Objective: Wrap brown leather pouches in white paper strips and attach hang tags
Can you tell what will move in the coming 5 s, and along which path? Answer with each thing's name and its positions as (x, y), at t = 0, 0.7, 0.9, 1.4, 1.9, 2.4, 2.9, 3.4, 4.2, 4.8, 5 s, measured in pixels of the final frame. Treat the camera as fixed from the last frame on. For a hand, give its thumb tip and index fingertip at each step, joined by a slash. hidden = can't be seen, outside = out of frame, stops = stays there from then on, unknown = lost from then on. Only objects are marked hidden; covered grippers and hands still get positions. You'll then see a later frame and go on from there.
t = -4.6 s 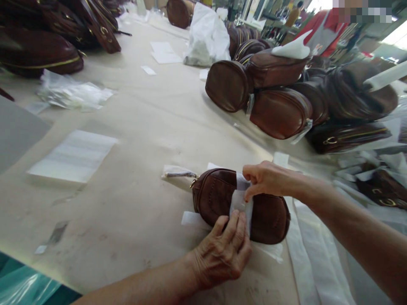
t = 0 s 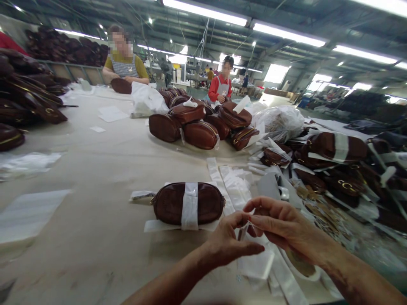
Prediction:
brown hang tag with white string: (245, 227) (236, 221) (236, 223) (241, 226) (234, 220) (226, 214) (224, 215) (239, 223) (226, 218) (201, 233) (187, 230)
left hand: (268, 255)/(257, 234) (237, 232)/(233, 217) (244, 239)/(236, 221) (248, 235)/(247, 231) (237, 228)/(242, 209) (230, 223)/(231, 207) (223, 219)/(230, 217) (244, 223)/(249, 221) (232, 215)/(233, 225) (204, 229)/(205, 237) (196, 228)/(197, 238)
right hand: (249, 217)/(243, 213) (261, 213)/(260, 213) (264, 214)/(262, 213) (263, 217)/(259, 213) (262, 216)/(258, 212) (260, 219)/(257, 216) (262, 221)/(258, 215) (254, 210)/(248, 201) (233, 204)/(217, 214) (199, 255)/(203, 263) unknown

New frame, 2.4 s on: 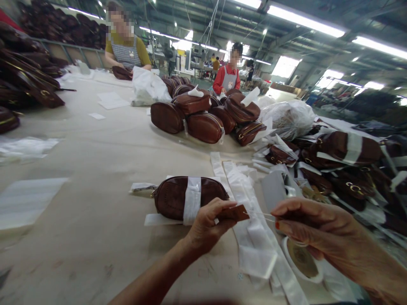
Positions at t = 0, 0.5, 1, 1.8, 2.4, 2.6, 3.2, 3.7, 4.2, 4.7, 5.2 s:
brown hang tag with white string: (235, 213) (232, 214) (251, 227) (234, 219) (205, 231) (192, 229) (163, 216) (169, 198) (178, 189) stops
left hand: (238, 223)/(239, 206) (229, 218)/(237, 216) (257, 227)/(264, 225) (243, 216)/(243, 227) (210, 229)/(211, 237) (202, 227)/(203, 238) (161, 208)/(164, 216) (152, 198)/(158, 195) (153, 195)/(157, 186) (152, 194)/(157, 192) (152, 198)/(156, 196)
right hand: (279, 225)/(271, 219) (283, 229)/(274, 219) (272, 215)/(262, 203) (243, 203)/(223, 213) (203, 254)/(206, 261) unknown

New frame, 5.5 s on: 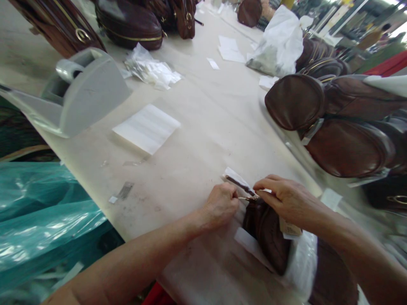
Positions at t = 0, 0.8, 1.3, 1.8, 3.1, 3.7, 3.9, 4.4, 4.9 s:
brown hang tag with white string: (290, 227) hidden hidden hidden (270, 196) (267, 193) (250, 192) (240, 178) (236, 175)
left hand: (234, 200)/(239, 206) (230, 195)/(233, 197) (246, 193)/(250, 196) (246, 200)/(244, 199) (251, 188)/(256, 178) (270, 208)/(265, 187) (260, 190)/(255, 185) (231, 173)/(235, 171) (228, 175)/(232, 169)
right hand: (257, 191)/(252, 197) (251, 196)/(245, 201) (254, 195)/(248, 201) (255, 198)/(245, 201) (268, 195)/(264, 201) (258, 190)/(264, 190) (277, 185)/(270, 180) (273, 198)/(268, 197) (273, 202)/(268, 201)

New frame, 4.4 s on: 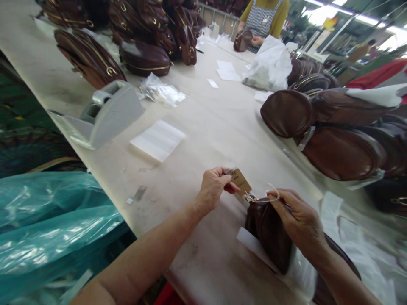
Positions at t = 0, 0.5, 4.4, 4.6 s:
brown leather pouch with gold logo: (389, 193) (389, 193) hidden outside

